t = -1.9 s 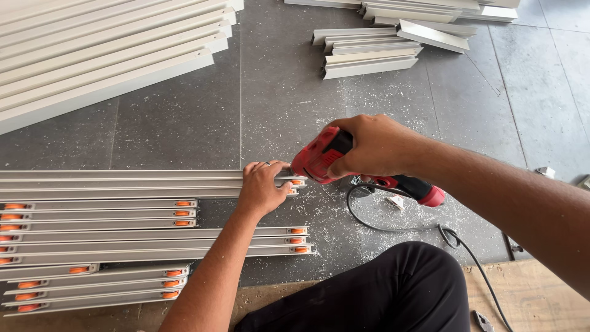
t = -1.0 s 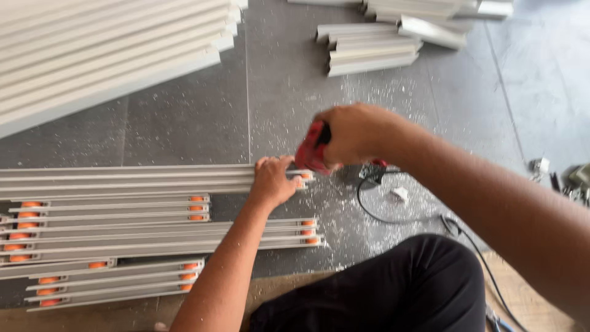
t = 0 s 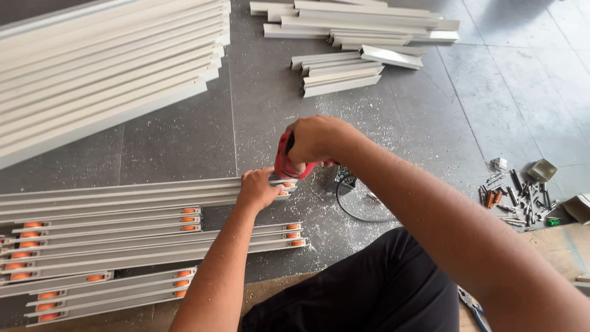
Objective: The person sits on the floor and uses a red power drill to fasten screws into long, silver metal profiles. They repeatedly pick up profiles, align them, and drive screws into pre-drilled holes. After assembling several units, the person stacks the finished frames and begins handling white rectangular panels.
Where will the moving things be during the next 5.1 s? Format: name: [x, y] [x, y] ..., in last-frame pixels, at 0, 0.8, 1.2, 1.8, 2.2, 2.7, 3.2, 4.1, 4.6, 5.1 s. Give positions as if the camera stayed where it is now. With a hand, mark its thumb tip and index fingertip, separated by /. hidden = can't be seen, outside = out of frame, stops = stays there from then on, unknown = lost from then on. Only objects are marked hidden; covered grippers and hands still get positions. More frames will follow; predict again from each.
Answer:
red power drill: [293, 157] [289, 162] [435, 206] hidden hidden hidden hidden hidden hidden hidden
bunch of medium-length metal profiles with orange rollers: [155, 251] [155, 251] [155, 251] [155, 251] [155, 251] [157, 222] [153, 205] stops
short white profile with orange rollers: [111, 308] [111, 308] [111, 308] [111, 308] [111, 308] [111, 308] [111, 308] [114, 262] [138, 261] [146, 256]
short white profile with orange rollers: [112, 296] [112, 296] [112, 296] [112, 296] [112, 296] [112, 296] [112, 296] [111, 253] [133, 251] [148, 243]
short white profile with orange rollers: [115, 285] [115, 285] [115, 285] [115, 285] [115, 285] [115, 285] [115, 285] [113, 242] [132, 241] [145, 235]
short white profile with orange rollers: [51, 284] [51, 284] [51, 284] [51, 284] [51, 284] [51, 284] [6, 256] [126, 226] [141, 220] [151, 210]
left hand: [283, 188]/[279, 170] [282, 189]/[279, 175] [223, 213]/[216, 187] [158, 260]/[139, 226] [156, 284]/[150, 248] [153, 247]/[151, 233] [76, 228]/[82, 222] [147, 261]/[157, 215] [154, 249]/[146, 206] [120, 252]/[108, 238]
right hand: [304, 170]/[296, 151] [301, 174]/[293, 160] [440, 237]/[446, 206] [422, 258]/[435, 231] [308, 250]/[306, 214] [219, 222]/[219, 190] [197, 233]/[190, 202] [198, 245]/[197, 212] [216, 245]/[222, 225] [228, 307]/[235, 297]

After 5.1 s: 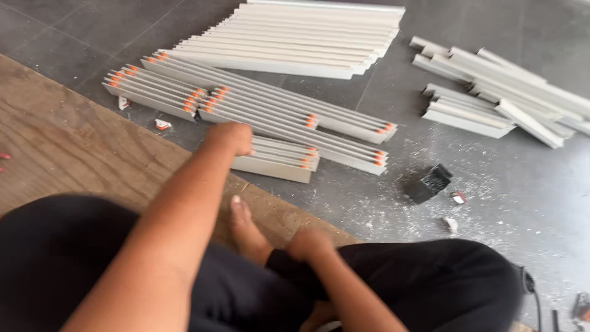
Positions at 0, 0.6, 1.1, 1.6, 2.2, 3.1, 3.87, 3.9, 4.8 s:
short white profile with orange rollers: [263, 168] [279, 176] [286, 184] [285, 184] [290, 195] stops
short white profile with orange rollers: [266, 159] [266, 159] [266, 159] [266, 159] [279, 172] [295, 179] [295, 179] [295, 179] [292, 174]
short white profile with orange rollers: [269, 152] [269, 152] [269, 152] [269, 152] [269, 152] [298, 164] [295, 153] [294, 152] [268, 139]
left hand: [252, 155]/[249, 144] [277, 180]/[276, 180] [244, 159]/[239, 151] [251, 171]/[243, 161] [235, 160]/[231, 156] [253, 162]/[249, 157] [249, 141]/[242, 145] [250, 140]/[242, 145] [217, 126]/[222, 127]
right hand: [293, 241]/[299, 240] [329, 183]/[326, 189] [326, 183]/[326, 187] [318, 192]/[325, 189] [329, 192]/[332, 190] [355, 187]/[353, 181] [343, 172]/[342, 165] [340, 174]/[342, 163] [318, 180]/[320, 177]

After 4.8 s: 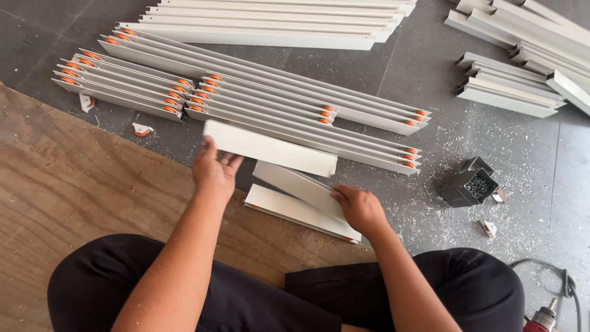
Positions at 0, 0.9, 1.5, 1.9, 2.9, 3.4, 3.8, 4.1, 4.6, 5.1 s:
short white profile with orange rollers: [302, 215] [302, 215] [302, 215] [302, 215] [302, 215] [295, 196] [310, 187] stops
short white profile with orange rollers: [302, 189] [287, 172] [249, 176] [244, 157] [281, 159] [278, 147] hidden hidden hidden hidden
short white profile with orange rollers: [270, 148] [269, 181] [232, 172] [236, 149] [281, 154] [279, 143] hidden hidden hidden hidden
short white profile with orange rollers: [288, 145] [288, 145] [259, 140] [265, 142] [280, 145] stops
short white profile with orange rollers: [116, 99] [116, 99] [116, 99] [116, 99] [116, 99] [116, 99] [116, 99] [116, 99] [107, 104] [105, 104]
left hand: [207, 137]/[213, 135] [218, 135]/[229, 133] [218, 146]/[219, 154] [232, 142]/[236, 148] [232, 137]/[226, 134] [265, 172]/[244, 165] [185, 147]/[172, 142] [164, 133]/[153, 121] [123, 116]/[125, 117] [124, 84]/[132, 88]
right hand: [333, 194]/[335, 188] [316, 188]/[317, 180] [300, 166]/[303, 143] [308, 163]/[324, 147] [333, 159]/[335, 164] [324, 216]/[328, 188] [286, 185]/[293, 168] [186, 133]/[184, 114] [158, 112]/[173, 106] [167, 115]/[172, 124]

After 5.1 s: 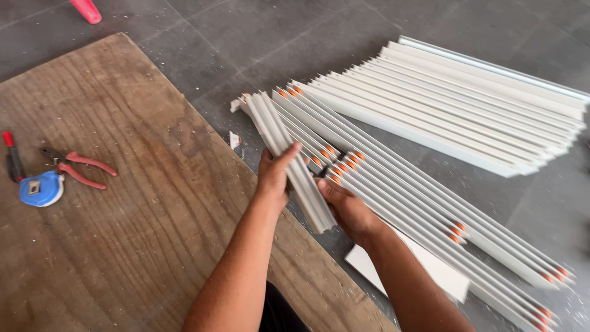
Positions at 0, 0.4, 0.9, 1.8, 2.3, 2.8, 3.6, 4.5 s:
short white profile with orange rollers: [286, 166] [325, 208] [335, 233] [242, 177] [237, 165] [233, 171] [241, 162] [288, 214]
short white profile with orange rollers: [297, 159] [359, 199] [367, 243] [232, 177] [234, 165] [231, 171] [238, 166] [275, 209]
short white profile with orange rollers: [279, 134] [279, 134] [279, 134] [277, 139] [264, 126] [229, 173] [238, 171] [255, 201]
pair of short white profiles with orange rollers: [304, 136] [304, 136] [304, 136] [304, 136] [304, 136] [304, 136] [288, 115] [388, 293]
left hand: [294, 145]/[286, 143] [313, 171]/[333, 162] [325, 186]/[330, 189] [234, 160]/[230, 159] [232, 157]/[227, 156] [224, 144]/[222, 148] [226, 146]/[227, 146] [252, 176]/[263, 172]
right hand: [319, 185]/[308, 186] [373, 208]/[346, 212] [360, 257]/[362, 240] [297, 167]/[301, 166] [290, 147]/[296, 150] [257, 189]/[262, 189] [302, 138]/[313, 117] outside/[443, 313]

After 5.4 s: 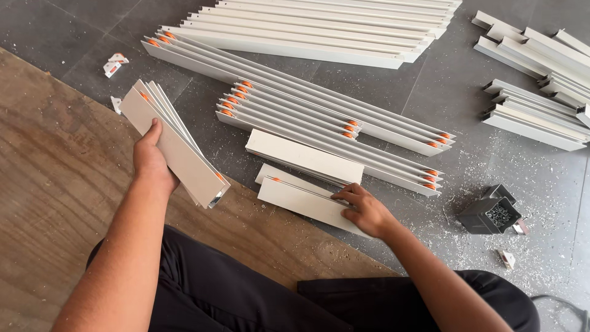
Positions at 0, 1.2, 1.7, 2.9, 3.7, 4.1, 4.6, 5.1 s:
bunch of medium-length metal profiles with orange rollers: [326, 147] [326, 147] [326, 147] [326, 147] [326, 147] [336, 119] [332, 98] [335, 87]
short white profile with orange rollers: [184, 140] [189, 143] [205, 161] [285, 192] hidden hidden hidden hidden
short white profile with orange rollers: [178, 143] [183, 146] [200, 164] [287, 186] hidden hidden hidden hidden
short white profile with orange rollers: [172, 146] [178, 149] [196, 166] [291, 177] [277, 170] stops
pair of short white profiles with orange rollers: [315, 203] [306, 184] [308, 182] [299, 155] stops
left hand: [154, 119]/[169, 120] [162, 120]/[176, 123] [180, 135]/[192, 137] [278, 172]/[277, 184] [266, 157]/[264, 181] [228, 122]/[222, 120] [229, 101]/[218, 90] [230, 100]/[219, 88]
right hand: [343, 213]/[334, 196] [319, 206]/[324, 176] [307, 192]/[289, 167] [340, 195]/[348, 191] [380, 148]/[392, 136] [373, 159]/[382, 126] [368, 139]/[379, 106] [377, 138]/[380, 112]

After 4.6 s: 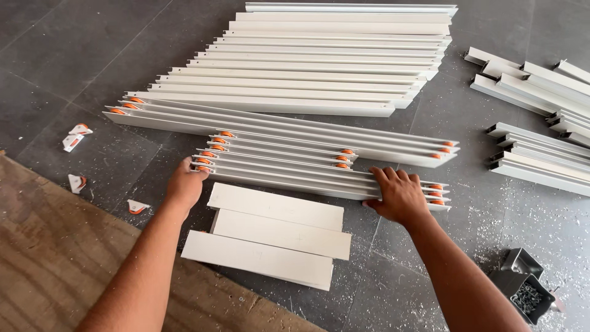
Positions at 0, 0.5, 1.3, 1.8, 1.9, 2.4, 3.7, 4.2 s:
bunch of long metal profiles with orange rollers: [278, 130] [278, 130] [278, 130] [278, 130] [278, 130] [278, 130] [285, 139] [265, 141]
bunch of three shorter metal profiles with orange rollers: [282, 149] [282, 149] [282, 149] [286, 146] [286, 150] [281, 169] [286, 166] [286, 166]
left hand: [206, 172]/[194, 158] [207, 170]/[196, 154] [208, 158]/[195, 158] [220, 149]/[213, 126] [222, 147]/[213, 128] [218, 151]/[207, 153] [218, 123]/[212, 112] [216, 119]/[210, 118]
right hand: [365, 205]/[374, 168] [374, 204]/[375, 171] [371, 188]/[375, 173] [343, 164]/[358, 140] [345, 164]/[361, 144] [345, 172]/[357, 165] [393, 149]/[392, 134] [396, 143]/[402, 140]

